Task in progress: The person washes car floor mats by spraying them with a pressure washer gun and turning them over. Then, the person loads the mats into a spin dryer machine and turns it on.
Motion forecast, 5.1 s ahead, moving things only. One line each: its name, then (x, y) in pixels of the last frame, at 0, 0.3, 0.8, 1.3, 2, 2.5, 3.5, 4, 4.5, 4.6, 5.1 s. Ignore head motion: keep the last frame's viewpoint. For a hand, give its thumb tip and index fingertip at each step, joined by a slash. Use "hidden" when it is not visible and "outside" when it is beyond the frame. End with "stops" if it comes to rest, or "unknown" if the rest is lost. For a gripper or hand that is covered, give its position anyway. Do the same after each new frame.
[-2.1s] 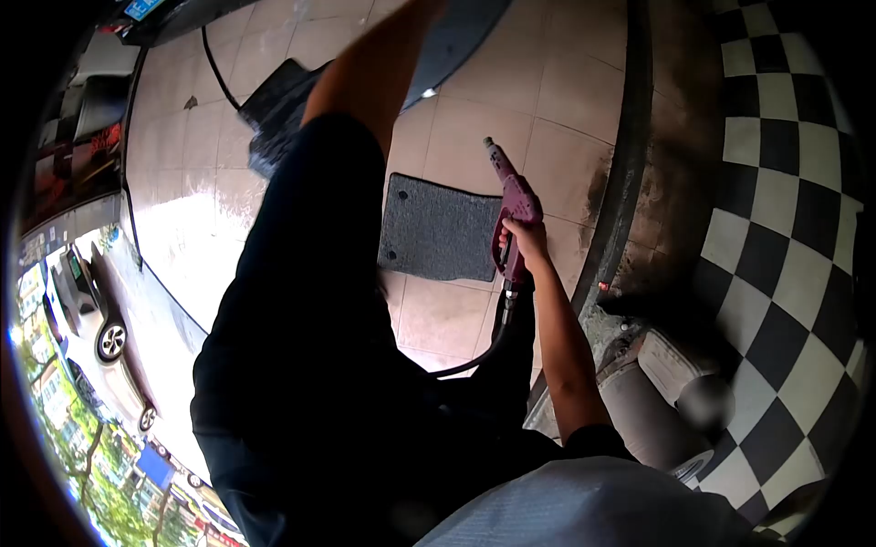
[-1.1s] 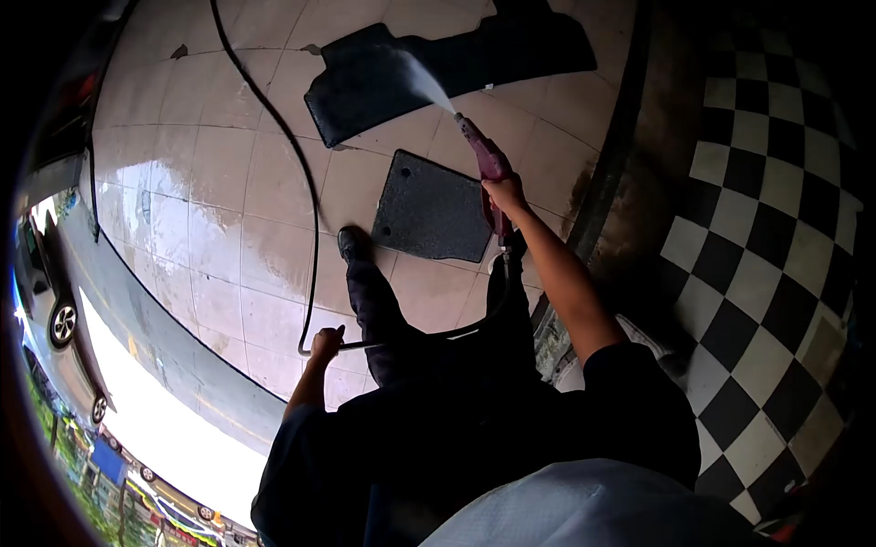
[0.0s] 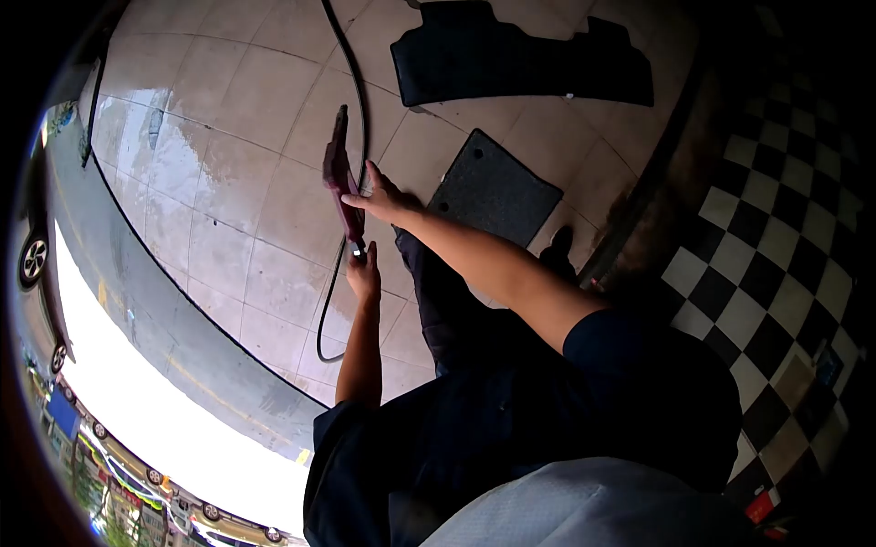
maroon pressure washer gun: (339, 175) (293, 180) (335, 169) (363, 147) (376, 134) (376, 134) (376, 134) (376, 134) hidden hidden hidden
black pressure hose: (330, 294) (358, 192) (360, 172) (361, 122) (368, 30) stops
long dark car floor mat: (520, 63) (520, 63) (497, 67) (508, 65) (623, 63) (623, 63) (626, 56) (722, 56) (817, 216) (817, 271) (759, 383)
left hand: (373, 242)/(367, 256) (320, 213)/(319, 230) (367, 197)/(367, 204) (408, 183)/(400, 188) (564, 96)/(556, 98) (597, 66)/(581, 70) (580, 66)/(570, 66) (705, 57)/(690, 57) (799, 200)/(799, 188) (809, 242)/(808, 235) (771, 356)/(768, 355)
right hand: (354, 194)/(374, 162) (513, 151)/(524, 145) (443, 103)/(438, 92) (467, 74)/(464, 68) (651, 122)/(653, 123) (661, 142)/(663, 145) (649, 78)/(653, 75) (712, 68)/(711, 65) (768, 215)/(753, 209) (763, 248)/(751, 237) (721, 387)/(713, 395)

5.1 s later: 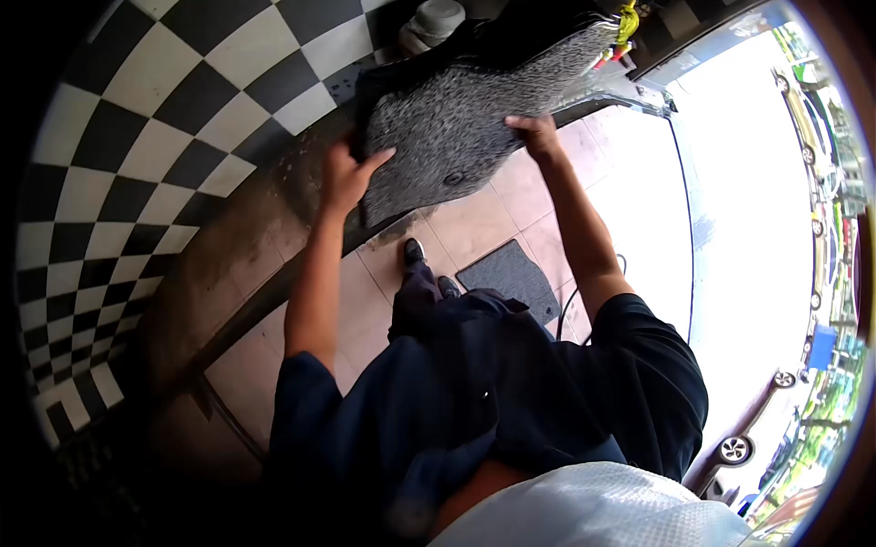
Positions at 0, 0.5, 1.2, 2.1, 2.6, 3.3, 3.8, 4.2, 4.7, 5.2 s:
long dark car floor mat: (465, 116) (660, 79) outside outside outside (499, 8) outside (497, 6) outside hidden
left hand: (397, 151)/(383, 137) (621, 94)/(596, 78) outside outside/(481, 3) (479, 9)/(469, 15) outside outside outside outside unknown
right hand: (510, 124)/(512, 98) (690, 130)/(703, 129) outside (535, 9)/(544, 20) (522, 31)/(530, 33) (517, 40)/(529, 33) (491, 26)/(494, 12) (520, 50)/(514, 33) (510, 3)/(507, 1) unknown

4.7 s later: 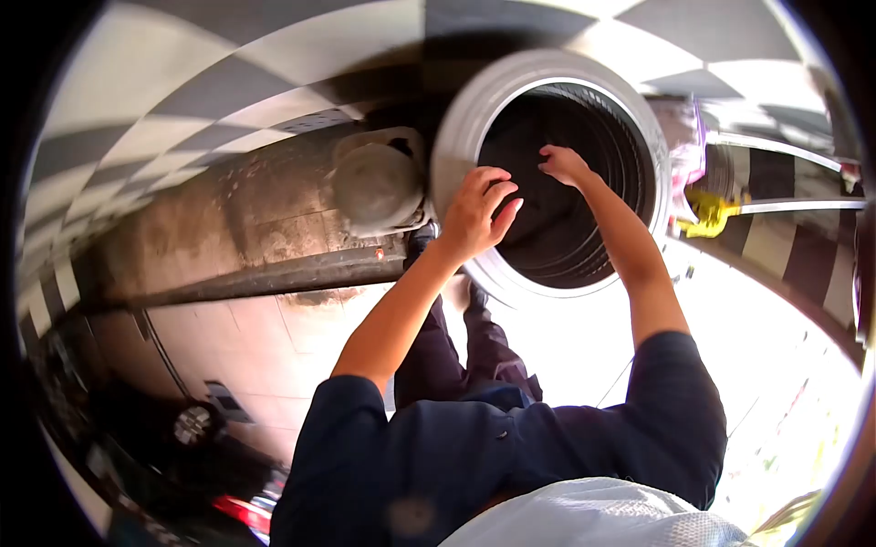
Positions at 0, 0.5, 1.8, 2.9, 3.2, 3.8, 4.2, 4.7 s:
black pressure hose: (496, 403) (496, 403) (496, 403) (496, 403) (496, 403) (496, 403) (443, 407) (448, 415)
left hand: (512, 205)/(509, 191) outside outside outside outside outside (440, 492)/(440, 491) (444, 477)/(443, 476)

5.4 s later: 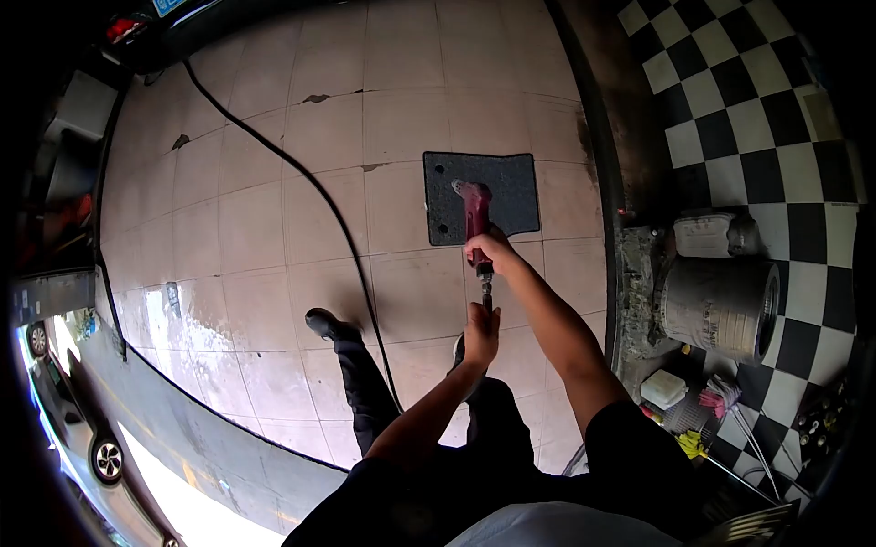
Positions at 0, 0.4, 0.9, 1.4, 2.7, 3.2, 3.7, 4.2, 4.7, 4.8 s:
maroon pressure washer gun: (476, 216) (542, 278) (501, 299) (506, 270) (564, 309) (500, 309) (496, 304) (538, 306) (552, 289) (556, 284)
black pressure hose: (367, 294) (390, 334) (317, 364) (321, 363) (338, 343) (333, 343) (335, 340) (340, 331) (348, 327) (351, 331)
left hand: (500, 313)/(485, 316) (483, 422)/(472, 418) (362, 473)/(353, 482) (378, 462)/(368, 473) (393, 439)/(381, 448) (378, 446)/(368, 454) (384, 438)/(373, 446) (391, 429)/(380, 435) (401, 420)/(389, 428) (405, 423)/(392, 431)
right hand: (467, 242)/(472, 241) (530, 292)/(532, 293) (501, 320)/(503, 314) (504, 291)/(506, 285) (553, 328)/(556, 324) (501, 333)/(509, 324) (498, 327)/(509, 324) (532, 328)/(540, 329) (547, 308)/(553, 307) (549, 302)/(554, 302)

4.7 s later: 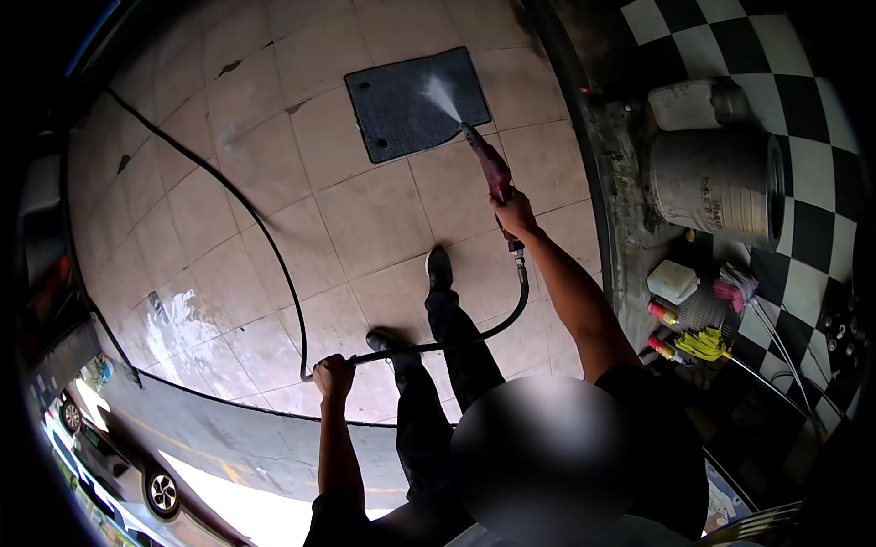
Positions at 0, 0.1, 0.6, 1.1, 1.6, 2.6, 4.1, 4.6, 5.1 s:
maroon pressure washer gun: (494, 170) (497, 162) (490, 148) (461, 161) (509, 181) (461, 225) (442, 170) (522, 158) (502, 209)
left hand: (354, 359)/(342, 370) (358, 361)/(346, 373) (362, 355)/(351, 368) (356, 363)/(345, 375) (355, 365)/(343, 375) (348, 381)/(338, 388) (352, 362)/(342, 368) (358, 349)/(349, 354) (361, 370)/(352, 373)
right hand: (494, 194)/(503, 192) (494, 185)/(503, 185) (488, 174)/(495, 179) (460, 189)/(471, 190) (498, 207)/(505, 213) (461, 252)/(471, 247) (445, 201)/(458, 197) (509, 185)/(518, 185) (498, 239)/(510, 239)

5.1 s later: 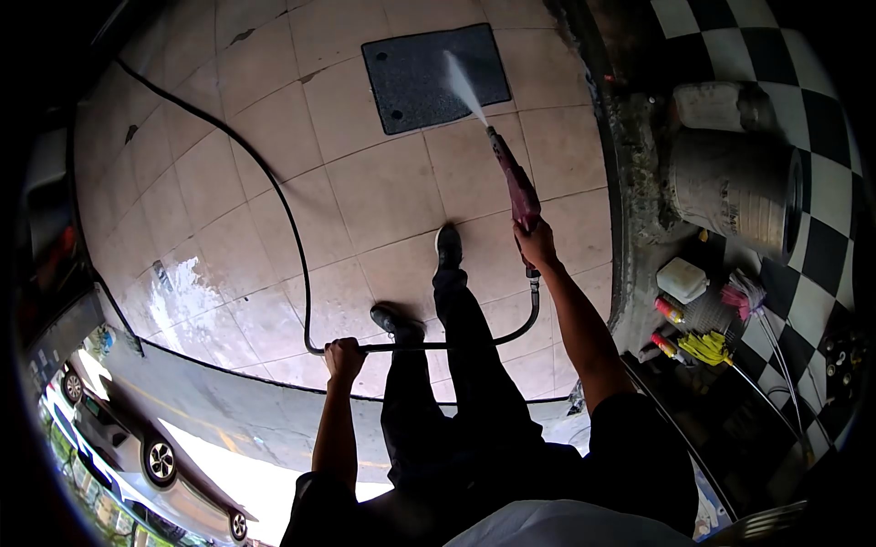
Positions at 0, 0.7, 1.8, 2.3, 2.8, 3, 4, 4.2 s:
maroon pressure washer gun: (520, 191) (503, 213) (487, 169) (521, 87) (441, 32) (485, 43) (444, 14) (432, 3)
black pressure hose: (300, 250) (303, 248) (300, 216) (276, 187) (265, 148) (287, 135) (267, 107) (258, 117)
small gray car floor mat: (435, 78) (435, 78) (435, 78) (435, 78) (435, 78) (435, 78) (278, 21) outside
left hand: (365, 347)/(355, 350) (362, 349)/(353, 350) (383, 329)/(375, 333) (348, 280)/(335, 304) (312, 189)/(312, 200) (357, 136)/(353, 146) outside outside
right hand: (514, 222)/(526, 223) (501, 241)/(512, 239) (501, 208)/(513, 203) (509, 120)/(519, 122) (432, 57)/(436, 60) (473, 63)/(475, 64) (440, 43)/(445, 43) (427, 33)/(432, 32)

